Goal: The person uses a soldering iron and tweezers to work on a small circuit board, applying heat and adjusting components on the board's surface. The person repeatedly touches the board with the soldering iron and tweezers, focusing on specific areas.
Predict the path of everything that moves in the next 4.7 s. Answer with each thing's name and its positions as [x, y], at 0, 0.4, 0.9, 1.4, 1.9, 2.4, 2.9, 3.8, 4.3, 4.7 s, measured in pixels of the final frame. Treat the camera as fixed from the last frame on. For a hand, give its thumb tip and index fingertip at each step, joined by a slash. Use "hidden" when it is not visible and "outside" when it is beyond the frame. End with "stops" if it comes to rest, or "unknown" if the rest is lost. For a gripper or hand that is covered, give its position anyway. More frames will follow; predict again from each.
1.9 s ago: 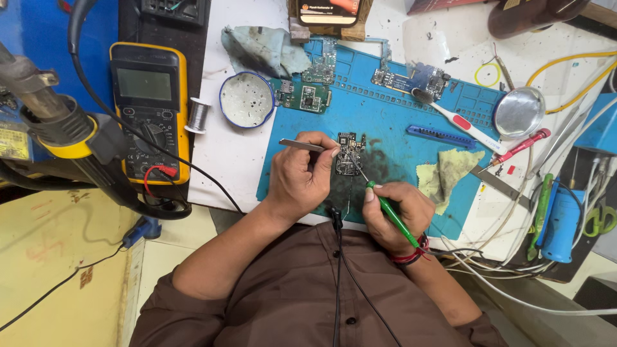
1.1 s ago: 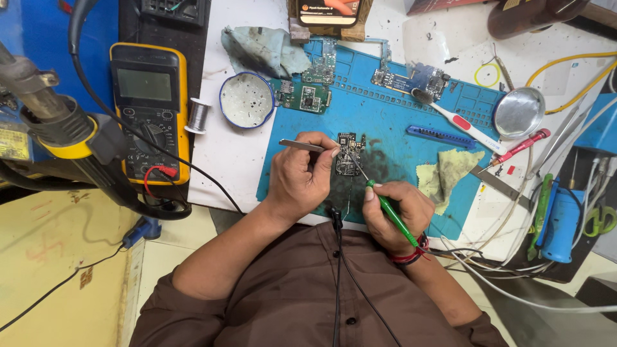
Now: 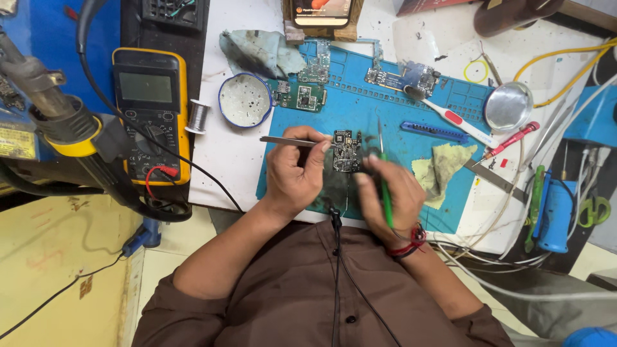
green soldering iron: [385, 188] [370, 177] [402, 198] [385, 198] stops
right hand: [361, 174]/[372, 158] [350, 171]/[360, 141] [386, 178]/[385, 171] [369, 182]/[376, 179] stops

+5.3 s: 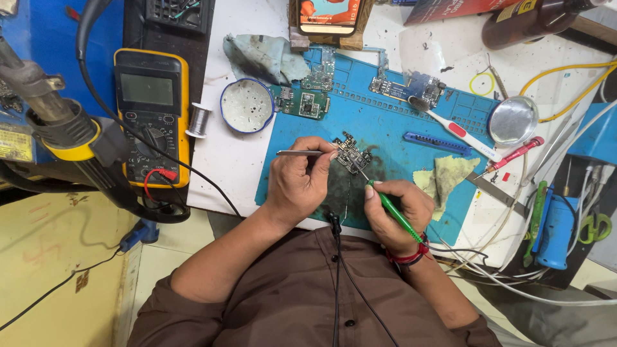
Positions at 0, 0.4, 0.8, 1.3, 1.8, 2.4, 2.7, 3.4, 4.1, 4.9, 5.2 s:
green soldering iron: [388, 203] [387, 203] [386, 204] [388, 204] [388, 204] [388, 207] [388, 207] [391, 207] [381, 182] [403, 210] [396, 206]
metal tweezers: [307, 152] [307, 153] [306, 153] [306, 153] [306, 153] [306, 153] [306, 153] [306, 153] [294, 151] [309, 157] [311, 158]
right hand: [370, 187]/[377, 185] [369, 187]/[377, 186] [369, 188]/[376, 186] [371, 188]/[378, 187] [371, 188]/[379, 187] [371, 190]/[379, 190] [372, 189]/[379, 189] [374, 190]/[381, 191] [368, 173]/[369, 149] [392, 197]/[393, 181] [382, 192]/[388, 189]

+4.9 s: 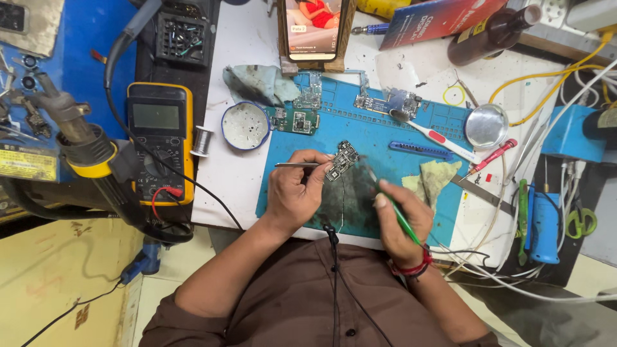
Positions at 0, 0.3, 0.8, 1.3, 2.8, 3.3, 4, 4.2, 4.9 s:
right hand: [382, 197]/[381, 182] [373, 195]/[379, 192] [369, 194]/[374, 190] stops

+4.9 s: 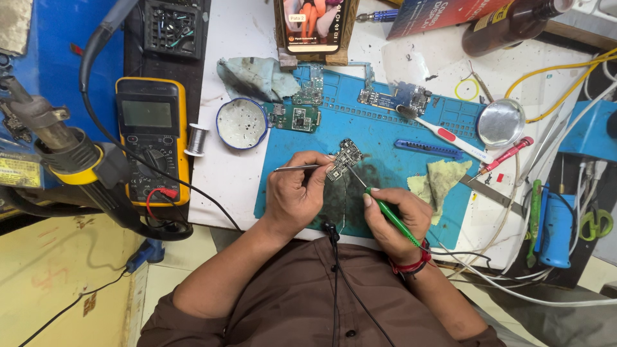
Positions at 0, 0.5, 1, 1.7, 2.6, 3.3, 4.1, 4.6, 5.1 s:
green soldering iron: [386, 209] [385, 209] [385, 209] [385, 210] [393, 210] [391, 211] [399, 208] stops
metal tweezers: [303, 168] [303, 167] [303, 168] [303, 167] [310, 171] [309, 172] [288, 176] [205, 157] [212, 152]
left hand: [329, 165]/[326, 159] [328, 165]/[326, 158] [328, 164]/[326, 158] [329, 165]/[325, 158] [335, 170]/[331, 163] [335, 170]/[331, 163] [318, 172]/[318, 158] [227, 141]/[221, 131] [233, 137]/[227, 127]
right hand: [368, 196]/[374, 192] [368, 196]/[374, 192] [368, 196]/[374, 190] [369, 196]/[374, 191] [379, 198]/[386, 194] [376, 197]/[384, 195] [384, 195]/[391, 191] [378, 192]/[387, 187] [377, 193]/[385, 187]

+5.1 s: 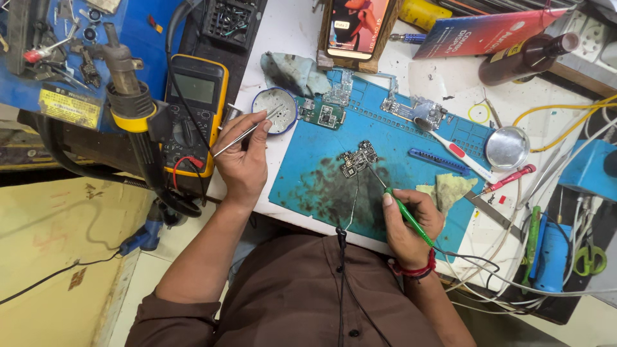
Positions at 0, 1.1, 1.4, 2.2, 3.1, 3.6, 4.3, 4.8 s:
metal tweezers: [245, 134] [318, 167] [332, 172] stops
left hand: [267, 124]/[263, 113] [341, 168]/[342, 162] [353, 171]/[355, 165] stops

